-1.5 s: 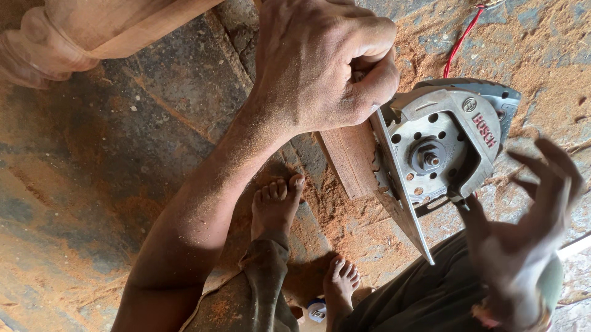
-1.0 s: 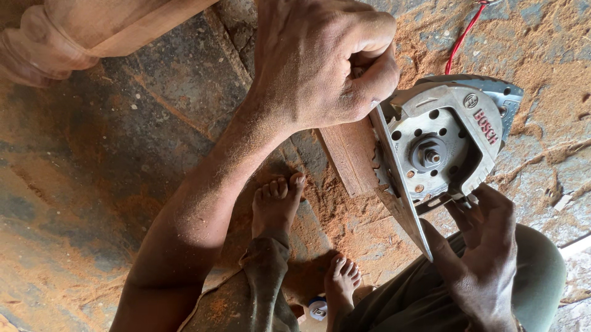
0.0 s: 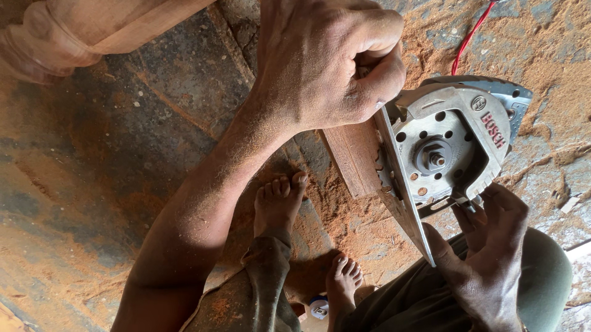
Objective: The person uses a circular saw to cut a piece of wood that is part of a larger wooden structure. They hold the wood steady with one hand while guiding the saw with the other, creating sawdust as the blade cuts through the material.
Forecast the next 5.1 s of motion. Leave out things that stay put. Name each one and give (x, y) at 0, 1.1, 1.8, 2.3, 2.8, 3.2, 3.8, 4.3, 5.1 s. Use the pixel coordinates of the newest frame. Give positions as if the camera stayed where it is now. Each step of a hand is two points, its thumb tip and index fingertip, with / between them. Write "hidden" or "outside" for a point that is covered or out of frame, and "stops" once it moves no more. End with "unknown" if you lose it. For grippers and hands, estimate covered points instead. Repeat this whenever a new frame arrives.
right hand: (427, 230)/(490, 189) (428, 227)/(460, 194) (427, 226)/(464, 194) (428, 227)/(484, 183) unknown

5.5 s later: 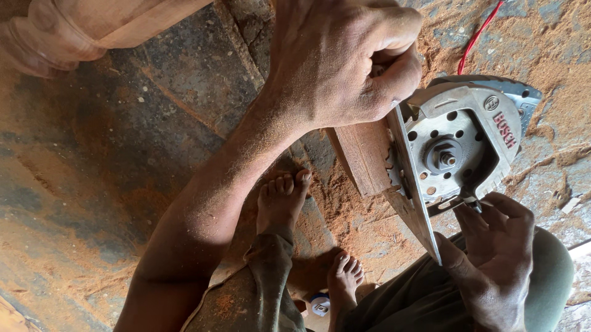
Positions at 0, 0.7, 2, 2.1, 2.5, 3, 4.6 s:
right hand: (440, 239)/(489, 194) (439, 239)/(491, 193) (478, 200)/(472, 185) (467, 207)/(471, 202) (481, 210)/(476, 218) (555, 111)/(507, 112) (549, 108)/(484, 104)

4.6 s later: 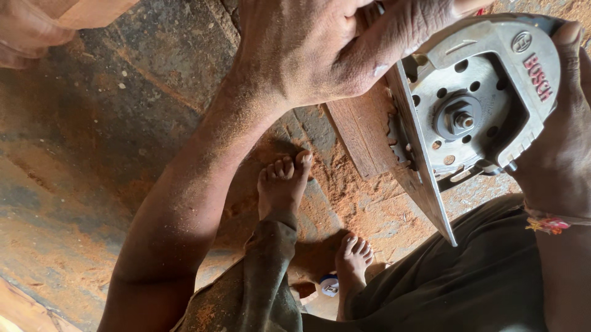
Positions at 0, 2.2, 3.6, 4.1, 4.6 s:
right hand: (579, 51)/(499, 57) (469, 184)/(481, 176) (451, 208)/(525, 150) (481, 187)/(489, 163) (513, 184)/(510, 174)

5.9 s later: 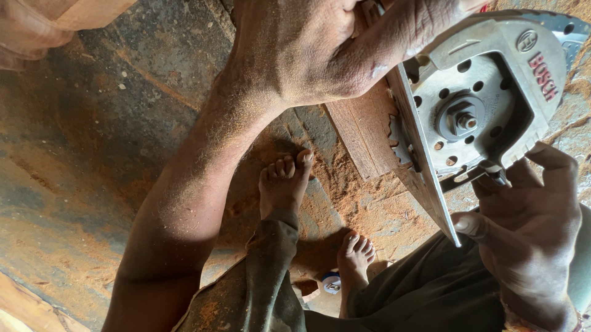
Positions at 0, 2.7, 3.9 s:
right hand: (462, 214)/(523, 142) (462, 218)/(512, 131) (453, 216)/(470, 172)

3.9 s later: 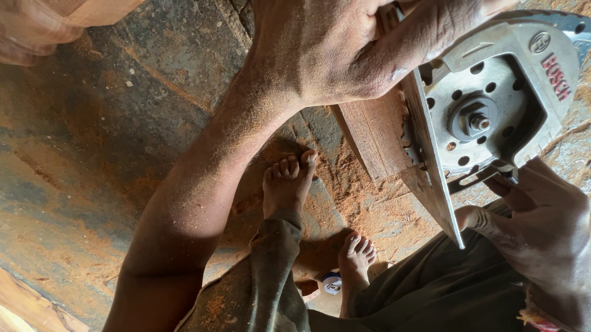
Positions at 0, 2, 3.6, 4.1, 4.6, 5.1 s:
right hand: (460, 218)/(477, 175) (454, 222)/(491, 202) (454, 225)/(475, 169) (457, 216)/(475, 167) (519, 171)/(493, 172) (502, 184)/(510, 186)

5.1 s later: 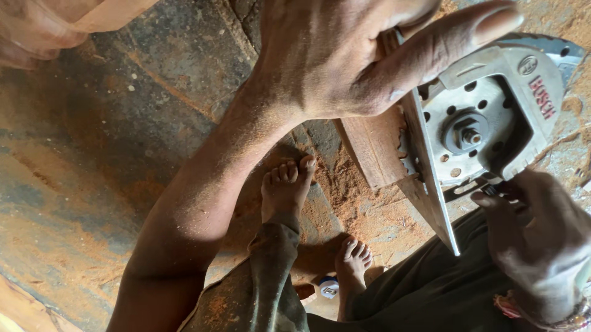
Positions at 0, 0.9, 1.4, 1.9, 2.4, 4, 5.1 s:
Bosch circular saw: (484, 124) (482, 120) (485, 115) (482, 107) (478, 109) (418, 114) (458, 117)
left hand: (435, 57)/(492, 7) (428, 55)/(488, 1) (436, 51)/outside (427, 41)/outside (408, 32)/outside unknown
right hand: (494, 190)/(502, 192) (582, 61)/(505, 64) (584, 66)/(514, 62) (562, 53)/(506, 65) (572, 60)/(505, 75) (472, 205)/(464, 185) (456, 182)/(496, 161)

